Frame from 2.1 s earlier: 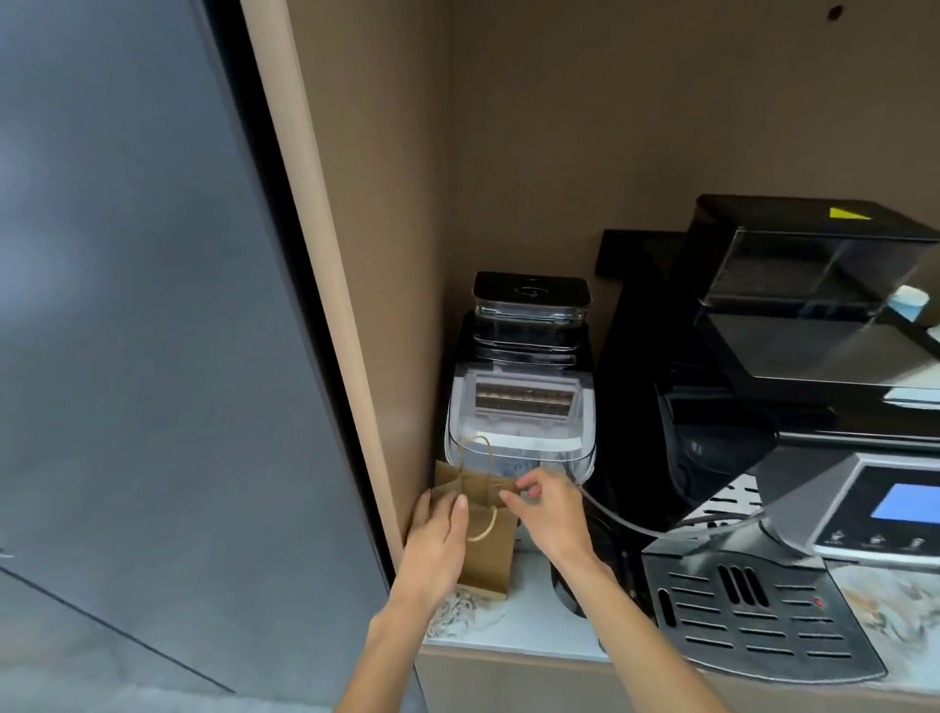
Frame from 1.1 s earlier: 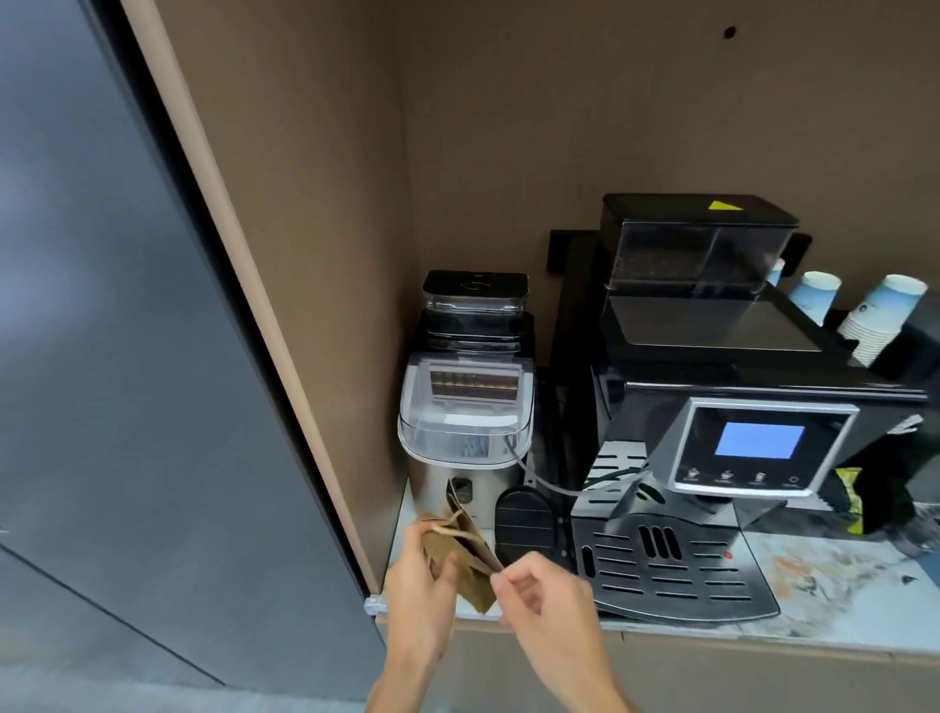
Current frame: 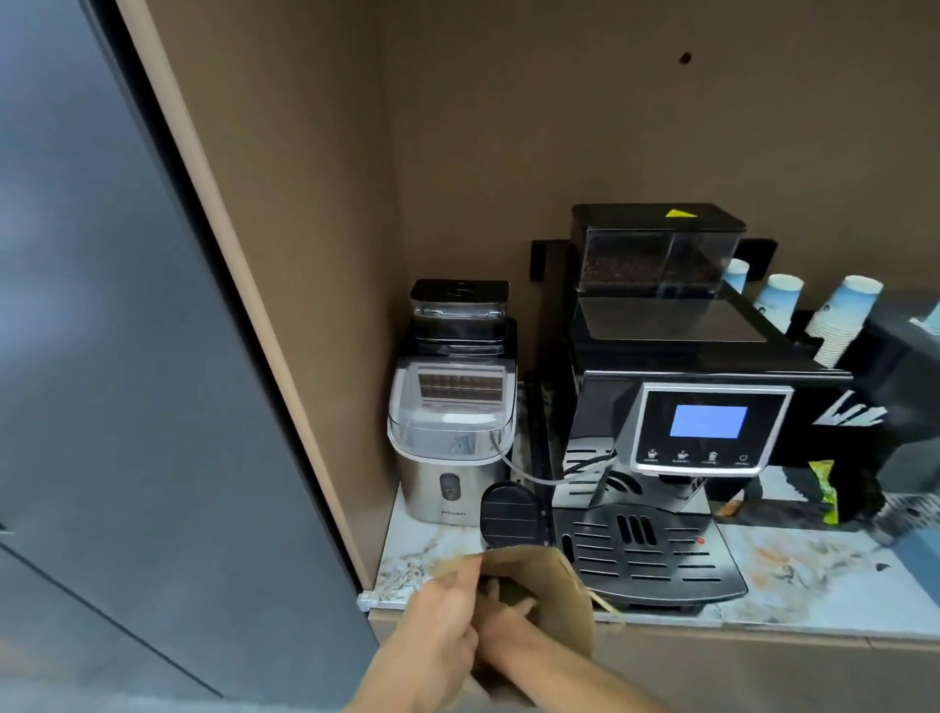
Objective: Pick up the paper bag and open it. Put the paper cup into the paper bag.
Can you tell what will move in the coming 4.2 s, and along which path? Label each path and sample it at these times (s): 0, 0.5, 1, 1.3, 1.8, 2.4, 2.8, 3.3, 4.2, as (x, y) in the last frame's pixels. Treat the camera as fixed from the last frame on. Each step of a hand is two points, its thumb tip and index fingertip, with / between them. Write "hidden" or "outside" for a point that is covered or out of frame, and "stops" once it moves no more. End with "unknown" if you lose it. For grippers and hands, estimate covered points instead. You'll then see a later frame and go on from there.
brown paper bag with handles: hidden (527, 620) (547, 623) (538, 621) (728, 687) outside (929, 604) (852, 528) (856, 499)

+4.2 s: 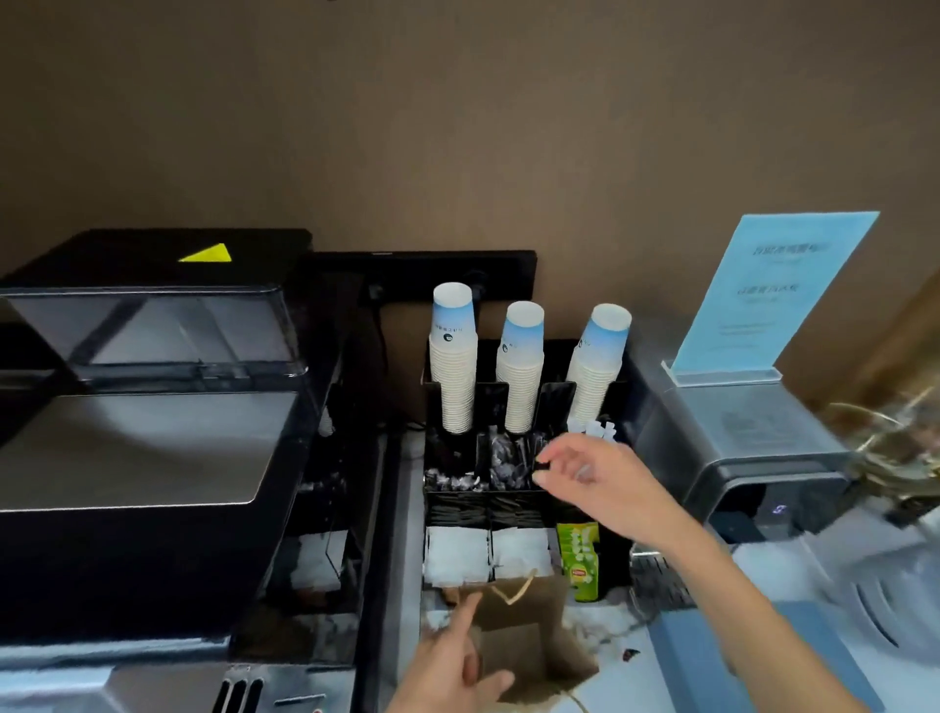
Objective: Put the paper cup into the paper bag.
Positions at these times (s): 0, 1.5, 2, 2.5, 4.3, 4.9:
brown paper bag with handles: (523, 641) (520, 623) (527, 626) (509, 625) (512, 616) (517, 621)
blue and white paper cup: (604, 335) (528, 307) (569, 415) (580, 650) hidden (488, 637)
left hand: (517, 668)/(480, 577) (516, 643)/(470, 556) (515, 648)/(465, 558) (510, 661)/(471, 562) (505, 687)/(465, 566) (507, 661)/(470, 566)
right hand: (536, 482)/(537, 470) (533, 325)/(563, 309) (563, 447)/(584, 380) (594, 677)/(541, 577) (494, 650)/(476, 594) (520, 462)/(504, 464)

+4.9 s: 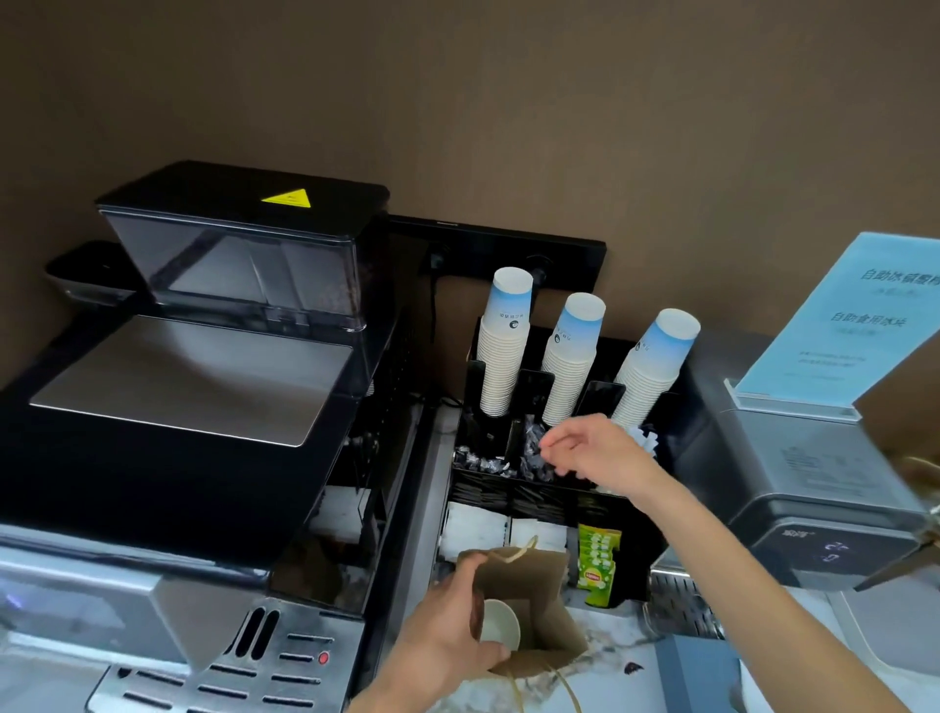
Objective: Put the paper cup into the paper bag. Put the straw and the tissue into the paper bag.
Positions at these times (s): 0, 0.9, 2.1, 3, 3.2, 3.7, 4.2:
brown paper bag with handles: (529, 613) (524, 611) (520, 610) (512, 603) (515, 607) (518, 609) (528, 613)
white tissue: (784, 697) (784, 697) (784, 697) (784, 697) (784, 697) (790, 710) (748, 592)
left hand: (513, 650)/(489, 549) (510, 638)/(479, 546) (509, 642)/(473, 535) (505, 641)/(475, 535) (510, 644)/(478, 537) (510, 646)/(481, 542) (521, 646)/(492, 544)
right hand: (557, 457)/(541, 456) (529, 394)/(533, 400) (496, 581)/(473, 576) (764, 597)/(757, 596) (793, 673)/(833, 689) (774, 701)/(813, 710) (738, 574)/(719, 546)

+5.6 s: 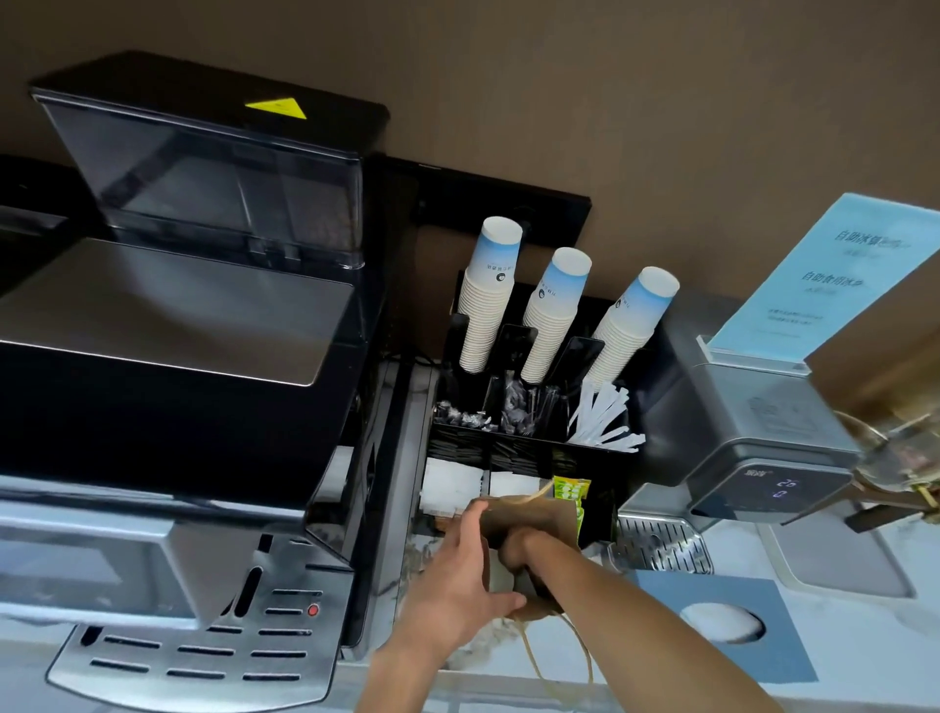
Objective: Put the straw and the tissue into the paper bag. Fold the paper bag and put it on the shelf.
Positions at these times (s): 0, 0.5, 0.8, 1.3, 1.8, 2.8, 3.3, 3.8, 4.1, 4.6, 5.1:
brown paper bag with handles: (529, 551) (536, 558) (534, 559) (521, 567) (518, 577) (517, 578) (516, 576) (505, 579) (515, 578) (627, 570) outside
left hand: (524, 594)/(485, 492) (523, 587)/(489, 491) (509, 556)/(501, 510) (507, 595)/(508, 545) (488, 568)/(514, 549) (460, 563)/(491, 570) (495, 564)/(496, 553) (515, 567)/(503, 575) (507, 554)/(501, 558) (612, 503)/(616, 488) outside
right hand: (513, 559)/(509, 555) (581, 520)/(557, 522) (623, 599)/(594, 550) (548, 597)/(546, 555) (532, 583)/(532, 563) (564, 582)/(553, 576) (529, 578)/(533, 533) (512, 574)/(521, 564) (538, 570)/(546, 568) (682, 543)/(690, 516) outside

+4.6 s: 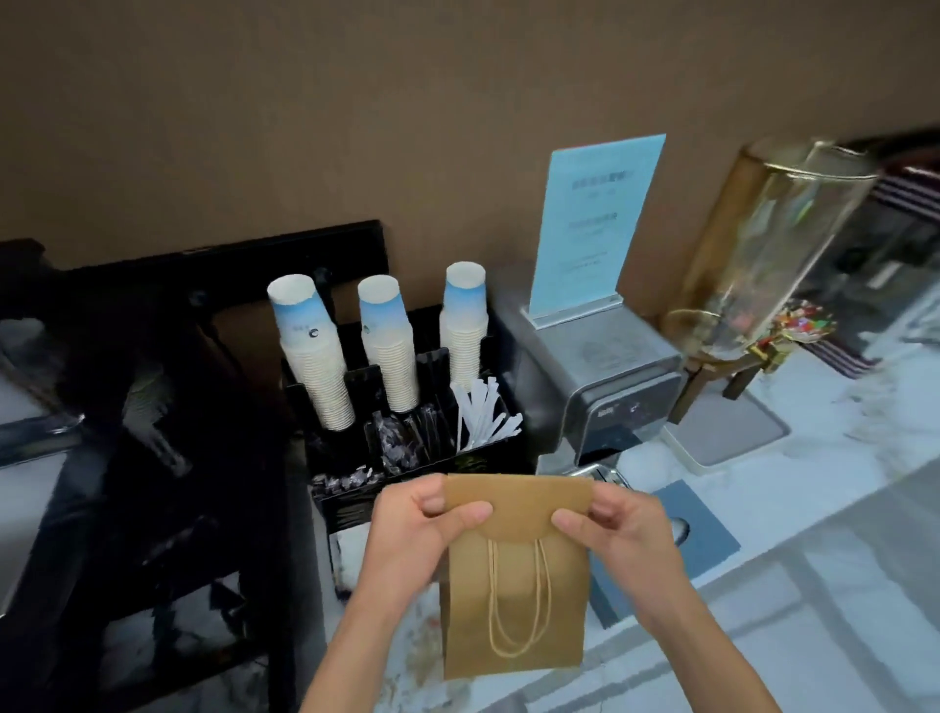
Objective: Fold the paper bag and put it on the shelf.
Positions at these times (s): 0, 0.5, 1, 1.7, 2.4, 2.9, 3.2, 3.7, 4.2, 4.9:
brown paper bag with handles: (514, 573) outside outside outside outside outside outside outside outside outside
left hand: (482, 514)/(481, 497) outside/(937, 541) outside outside outside outside outside outside outside outside
right hand: (555, 519)/(546, 494) outside outside outside outside outside outside outside outside outside

